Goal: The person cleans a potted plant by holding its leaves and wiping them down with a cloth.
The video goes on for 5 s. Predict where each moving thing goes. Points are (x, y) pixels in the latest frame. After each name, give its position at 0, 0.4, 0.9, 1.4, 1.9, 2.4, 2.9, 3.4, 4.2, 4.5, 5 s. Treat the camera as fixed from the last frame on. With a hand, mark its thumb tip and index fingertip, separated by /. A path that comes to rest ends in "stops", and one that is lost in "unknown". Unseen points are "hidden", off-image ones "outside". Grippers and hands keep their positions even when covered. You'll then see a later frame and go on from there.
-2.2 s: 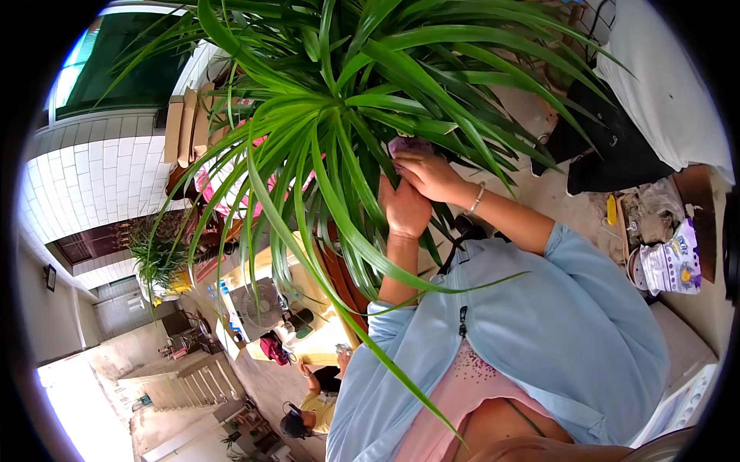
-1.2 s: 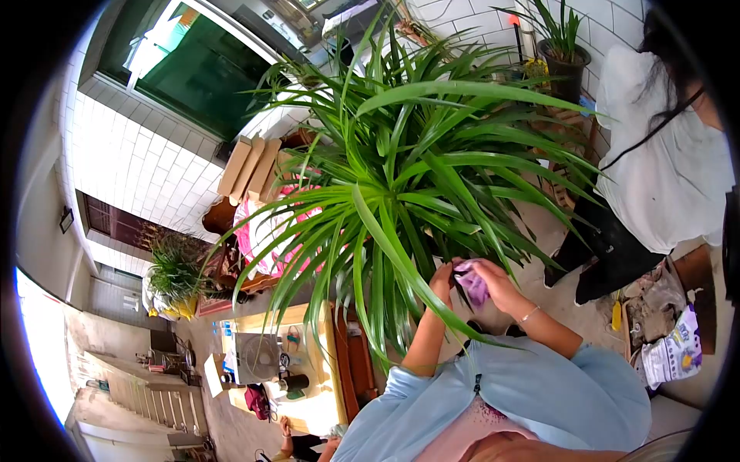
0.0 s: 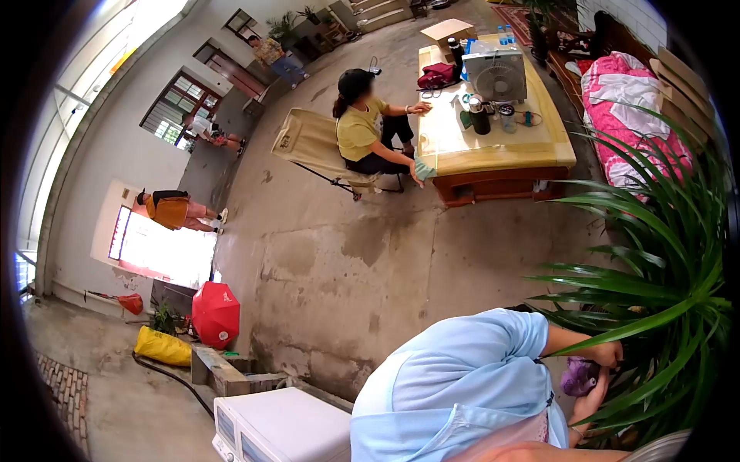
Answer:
purple cloth: (579, 377) (572, 383) (569, 382) (568, 388) (558, 414) (590, 427) (635, 358) (645, 350) (626, 366) (606, 367) (585, 388)
left hand: (614, 366)/(609, 361) (617, 373)/(609, 365) (615, 369)/(609, 363) (610, 364)/(612, 361) (624, 363)/(644, 350) (612, 394)/(623, 389) (622, 358)/(623, 357) (615, 369)/(614, 367) (626, 346)/(623, 370) (617, 341)/(617, 367) (607, 356)/(605, 377)
right hand: (606, 367)/(602, 355) (597, 372)/(591, 364) (595, 370)/(588, 366) (592, 370)/(587, 366) (566, 409)/(568, 407) (601, 443)/(610, 424) (649, 350)/(659, 334) (643, 348)/(648, 338) (625, 368)/(634, 353) (603, 372)/(613, 357) (584, 388)/(598, 374)

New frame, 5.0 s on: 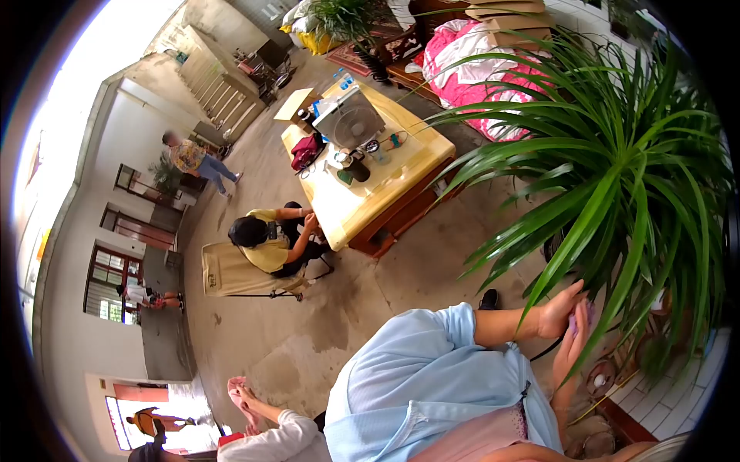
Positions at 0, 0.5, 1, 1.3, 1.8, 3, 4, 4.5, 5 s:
purple cloth: (577, 320) (578, 312) (558, 334) (579, 361) (584, 351) (603, 266) (603, 288) (614, 325) (601, 385)
left hand: (579, 279)/(593, 293) (570, 270)/(583, 290) (575, 295)/(579, 301) (594, 320)/(606, 309) (626, 294)/(625, 293) (621, 301)/(616, 303) (618, 306)/(609, 314) (617, 319)/(608, 331) (621, 360)/(615, 368)
right hand: (575, 321)/(580, 300) (557, 323)/(568, 305) (539, 345)/(545, 331) (609, 365)/(603, 354) (603, 341)/(599, 337) (627, 242)/(615, 238) (621, 279)/(610, 277) (630, 314)/(617, 307) (621, 375)/(613, 365)

